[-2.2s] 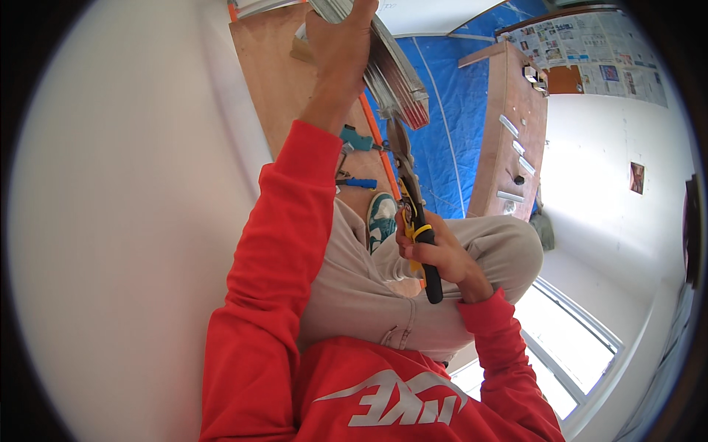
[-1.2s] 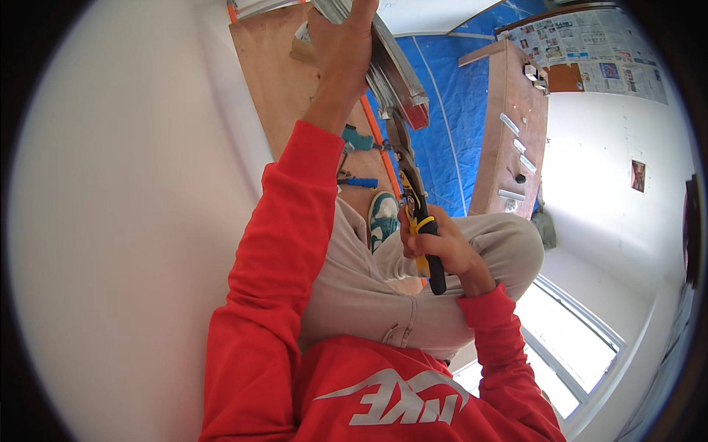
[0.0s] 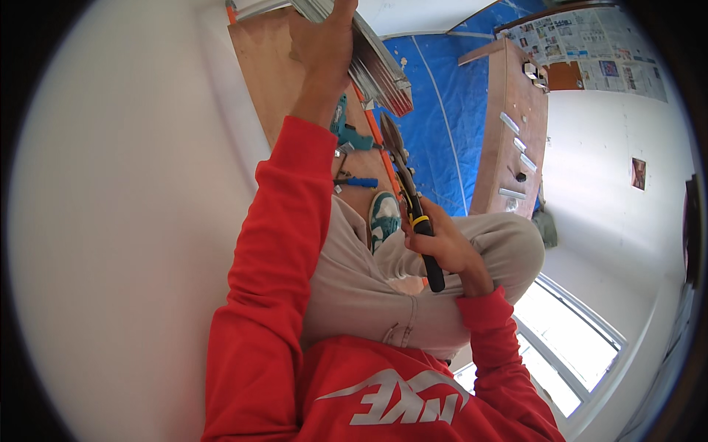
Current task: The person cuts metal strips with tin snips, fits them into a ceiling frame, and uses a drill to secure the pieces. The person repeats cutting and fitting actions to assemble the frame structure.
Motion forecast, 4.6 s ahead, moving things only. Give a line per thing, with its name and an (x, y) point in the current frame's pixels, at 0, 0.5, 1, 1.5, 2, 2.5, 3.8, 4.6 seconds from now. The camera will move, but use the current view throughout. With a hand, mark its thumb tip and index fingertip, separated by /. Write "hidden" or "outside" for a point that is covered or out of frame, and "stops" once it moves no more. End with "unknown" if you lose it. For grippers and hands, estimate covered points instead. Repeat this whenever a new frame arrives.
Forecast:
silver metal channel strip: (358, 44) (372, 50) (375, 52) (376, 54) (377, 55) (379, 56) (369, 49) (374, 49)
left hand: outside/(329, 1) (363, 5)/(333, 10) (366, 5)/(336, 9) (365, 6)/(330, 9) (372, 9)/(334, 11) (375, 5)/(345, 8) outside/(353, 1) (376, 9)/outside

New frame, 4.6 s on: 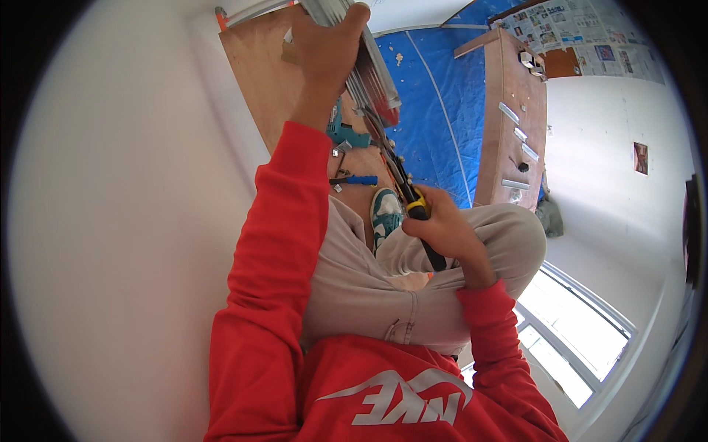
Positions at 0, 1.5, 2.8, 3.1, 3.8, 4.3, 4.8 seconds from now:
silver metal channel strip: (361, 46) (334, 39) (336, 40) (338, 42) (343, 38) (348, 37) (339, 33)
yellow and black tin snips: (403, 183) (404, 205) (407, 205) (407, 205) (404, 203) stops
left hand: (358, 6)/outside outside outside outside (331, 1)/outside (338, 2)/outside (330, 2)/outside
right hand: (404, 225)/(407, 209) (415, 261)/(389, 234) (408, 263)/(396, 240) (407, 259)/(397, 236) (395, 258)/(394, 241) (389, 251)/(392, 228) (388, 254)/(392, 235)

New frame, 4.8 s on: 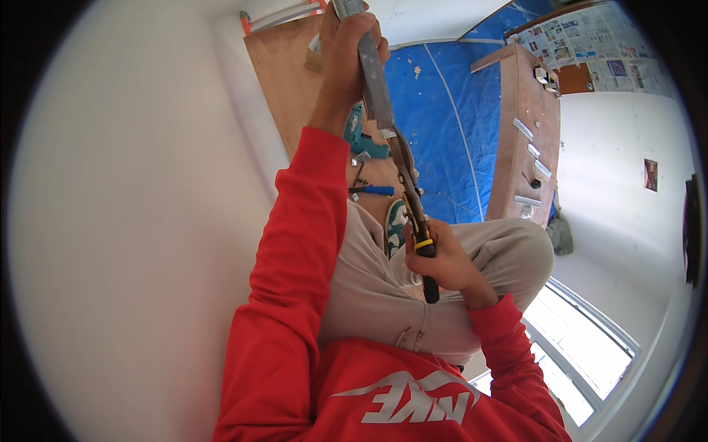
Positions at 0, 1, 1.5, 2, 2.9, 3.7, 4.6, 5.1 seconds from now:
silver metal channel strip: (367, 49) (348, 39) (341, 42) (319, 31) (337, 18) (357, 23) (351, 20) (336, 21)
yellow and black tin snips: (416, 214) (421, 221) (429, 182) (337, 173) (367, 171) stops
left hand: (360, 17)/(359, 8) (340, 14)/(361, 13) (329, 9)/(350, 6) (328, 11)/(337, 12) (363, 13)/(349, 11) (387, 22)/(367, 10) (382, 24)/(359, 19) (374, 7)/(329, 17)
right hand: (404, 262)/(409, 244) (435, 275)/(415, 255) (411, 212)/(414, 189) (330, 196)/(348, 175) (436, 132)/(445, 107) (437, 116)/(437, 112) (457, 115)/(460, 101) (423, 131)/(451, 76)

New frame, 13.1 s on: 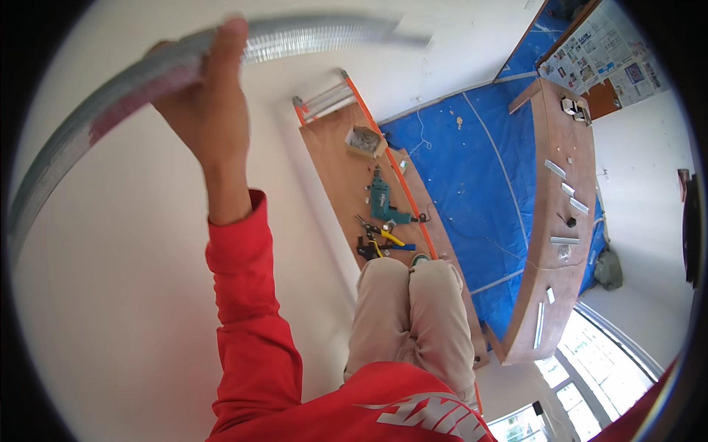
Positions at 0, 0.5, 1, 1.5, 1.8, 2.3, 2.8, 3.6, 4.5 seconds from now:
silver metal channel strip: (183, 64) (317, 180) (347, 216) (355, 224) (366, 237) (367, 241) (368, 241) (366, 239) (368, 247)
teal electric drill: (381, 201) (381, 201) (375, 201) (393, 192) (399, 199) (380, 196) (378, 193) (389, 195) (375, 195)
left hand: (226, 29)/(196, 30) (331, 184)/(318, 179) (354, 219)/(343, 213) (362, 230)/(350, 217) (368, 245)/(358, 227) (370, 249)/(359, 231) (372, 250)/(360, 233) (369, 245)/(361, 235) (371, 257)/(358, 238)

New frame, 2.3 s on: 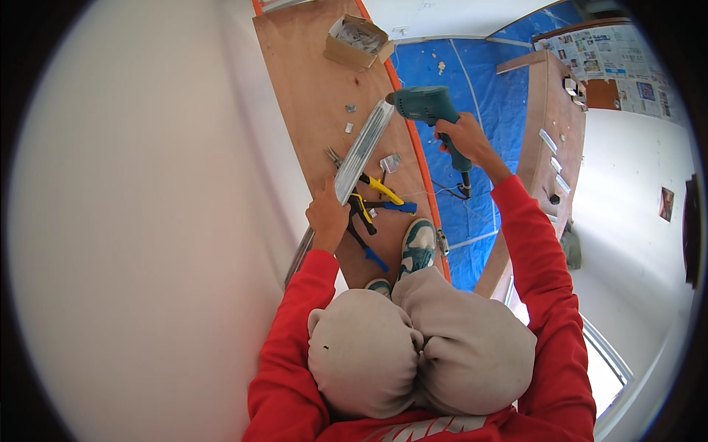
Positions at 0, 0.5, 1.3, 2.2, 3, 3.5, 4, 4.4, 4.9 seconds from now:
teal electric drill: (431, 107) (428, 101) (447, 111) (424, 103) (408, 82) (400, 83) (396, 83) stops
right hand: (436, 126)/(439, 134) (440, 120)/(441, 128) (459, 129)/(458, 138) (434, 117)/(434, 127) (417, 103)/(426, 111) (415, 100)/(424, 108) stops

